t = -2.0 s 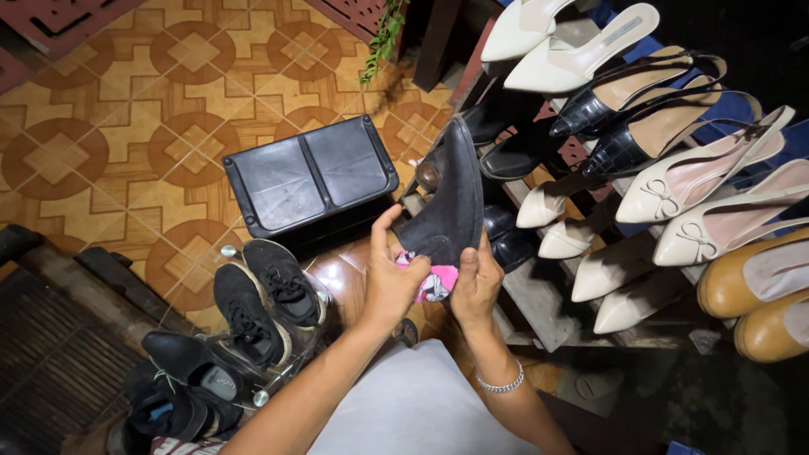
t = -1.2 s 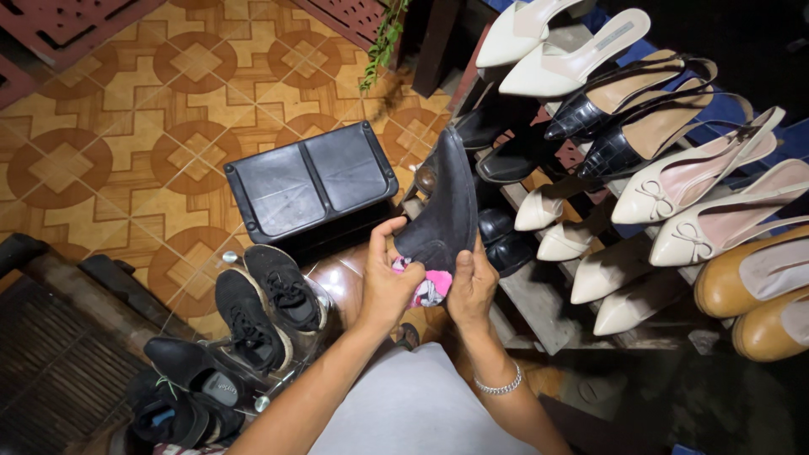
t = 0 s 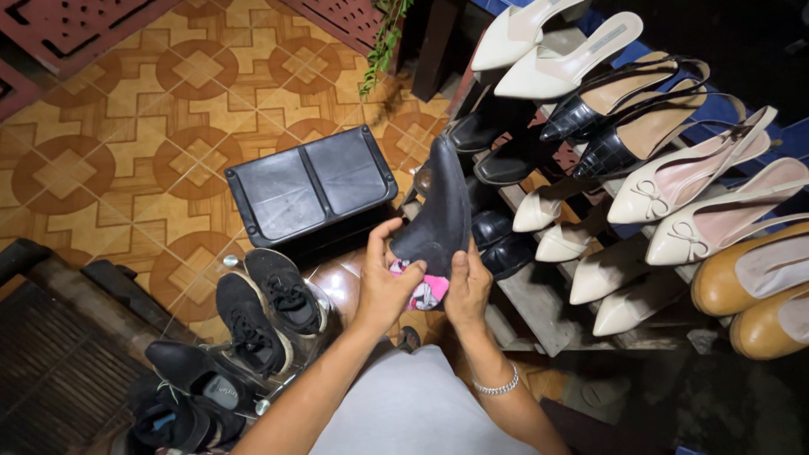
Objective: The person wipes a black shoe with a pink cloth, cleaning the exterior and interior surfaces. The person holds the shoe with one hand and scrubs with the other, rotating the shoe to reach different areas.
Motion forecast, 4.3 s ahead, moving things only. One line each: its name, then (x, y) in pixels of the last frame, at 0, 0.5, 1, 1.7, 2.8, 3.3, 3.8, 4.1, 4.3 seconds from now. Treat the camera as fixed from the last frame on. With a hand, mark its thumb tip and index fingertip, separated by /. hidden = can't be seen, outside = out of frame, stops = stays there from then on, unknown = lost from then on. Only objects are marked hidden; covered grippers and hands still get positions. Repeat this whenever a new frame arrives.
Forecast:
black slip-on shoe: (440, 220) (420, 245) (435, 245) (438, 220) (429, 252) (426, 249) (450, 247) (445, 243) (453, 248)
pink patterned cloth: (423, 289) (392, 179) (434, 210) (428, 247) (410, 283) (417, 266) (391, 270) (441, 279) (384, 262)
left hand: (423, 267)/(401, 222) (381, 172)/(373, 151) (438, 238)/(447, 212) (430, 304)/(440, 285) (398, 320)/(415, 307) (402, 281)/(414, 261) (391, 288)/(401, 271) (438, 322)/(454, 310) (381, 286)/(392, 282)
right hand: (460, 252)/(464, 226) (456, 251)/(433, 233) (463, 250)/(449, 239) (466, 233)/(434, 232) (456, 259)/(421, 255) (454, 250)/(418, 254) (467, 240)/(439, 236) (473, 245)/(430, 246) (464, 242)/(439, 237)

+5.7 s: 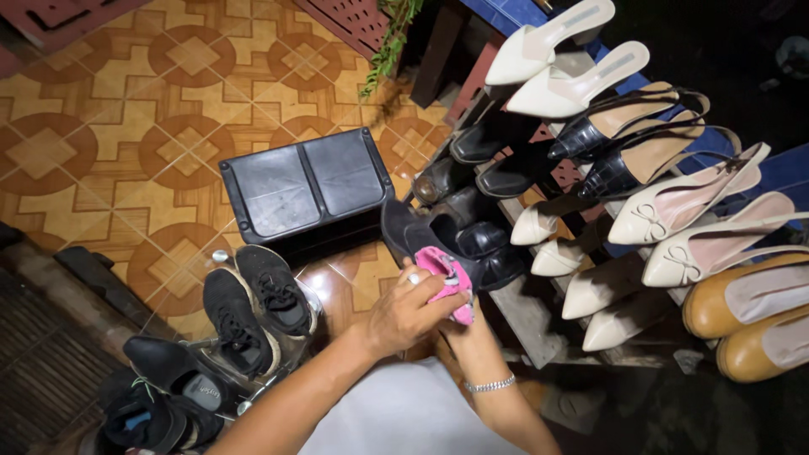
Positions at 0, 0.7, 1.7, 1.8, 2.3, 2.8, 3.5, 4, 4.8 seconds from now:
black slip-on shoe: (421, 250) (423, 273) (402, 309) (399, 318) (431, 325) (496, 327) (517, 300) stops
black slip-on shoe: (177, 372) (177, 372) (177, 372) (177, 372) (177, 372) hidden hidden hidden (128, 393)
pink patterned cloth: (446, 278) (420, 270) (329, 281) (328, 300) (365, 340) (453, 357) (502, 336) (419, 343) (241, 447)
left hand: (445, 312)/(463, 291) (418, 307)/(415, 276) (343, 234)/(350, 258) (350, 257)/(356, 272) (382, 319)/(389, 321) (471, 330)/(475, 332) (513, 305)/(510, 309) (427, 319)/(420, 320) (219, 411)/(196, 400)
right hand: (427, 268)/(415, 265) (447, 269)/(417, 270) (433, 293)/(405, 329) (430, 292)/(397, 324) (497, 339)/(457, 331) (538, 332)/(509, 327) (556, 336)/(526, 330) (491, 302)/(462, 299) (311, 304)/(292, 314)

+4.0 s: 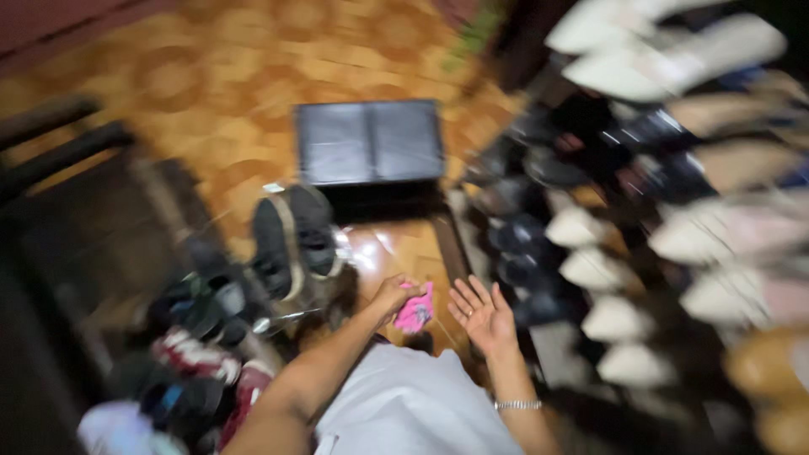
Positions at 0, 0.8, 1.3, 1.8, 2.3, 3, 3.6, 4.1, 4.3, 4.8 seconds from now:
black slip-on shoe: hidden (154, 281) (139, 264) (266, 155) (385, 155) (343, 133) (348, 150) (360, 156) (387, 156) (366, 161)
pink patterned cloth: (415, 308) (235, 360) (248, 316) (265, 258) (336, 275) (346, 140) (390, 224) (384, 185) (364, 216) (396, 177)
left hand: (427, 286)/(421, 287) (224, 323)/(208, 309) (233, 297)/(231, 301) (307, 266)/(305, 261) (335, 239)/(344, 230) (380, 195)/(387, 162) (378, 236)/(387, 218) (376, 204)/(385, 184) (352, 234)/(361, 218) (384, 199)/(396, 182)
right hand: (497, 284)/(470, 276) (314, 243)/(298, 250) (266, 236)/(247, 252) (318, 178)/(297, 178) (448, 172)/(410, 157) (422, 168)/(399, 153) (429, 175)/(376, 167) (437, 185)/(398, 166) (462, 184)/(418, 162) (430, 201)/(402, 185)

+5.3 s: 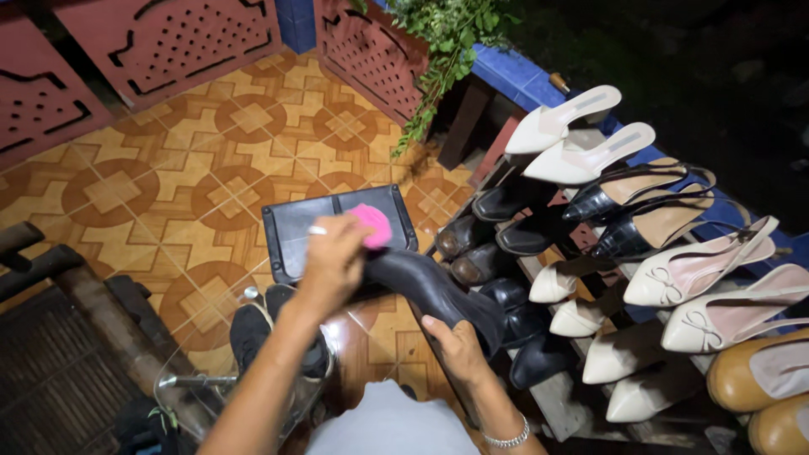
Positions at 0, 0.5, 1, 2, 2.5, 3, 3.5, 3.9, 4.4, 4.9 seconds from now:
black slip-on shoe: (432, 293) (435, 308) (425, 308) (425, 294) (432, 284) (435, 266) (431, 268) (436, 276) (450, 271) (448, 257)
pink patterned cloth: (369, 226) (387, 263) (432, 296) (418, 287) (388, 240) (436, 287) (448, 294) (412, 214) (430, 243) (454, 323)
left hand: (367, 255)/(377, 237) (374, 289)/(387, 270) (434, 322)/(446, 311) (415, 318)/(427, 302) (390, 274)/(402, 244) (424, 308)/(438, 293) (448, 311)/(453, 302) (407, 236)/(417, 221) (419, 257)/(424, 242) (446, 335)/(458, 326)
right hand: (431, 321)/(421, 322) (425, 335)/(431, 353) (413, 345)/(408, 336) (424, 337)/(424, 340) (470, 307)/(420, 281) (522, 297)/(443, 265) (526, 293)/(445, 264) (527, 294)/(445, 270) (538, 292)/(458, 262) (535, 283)/(460, 255)

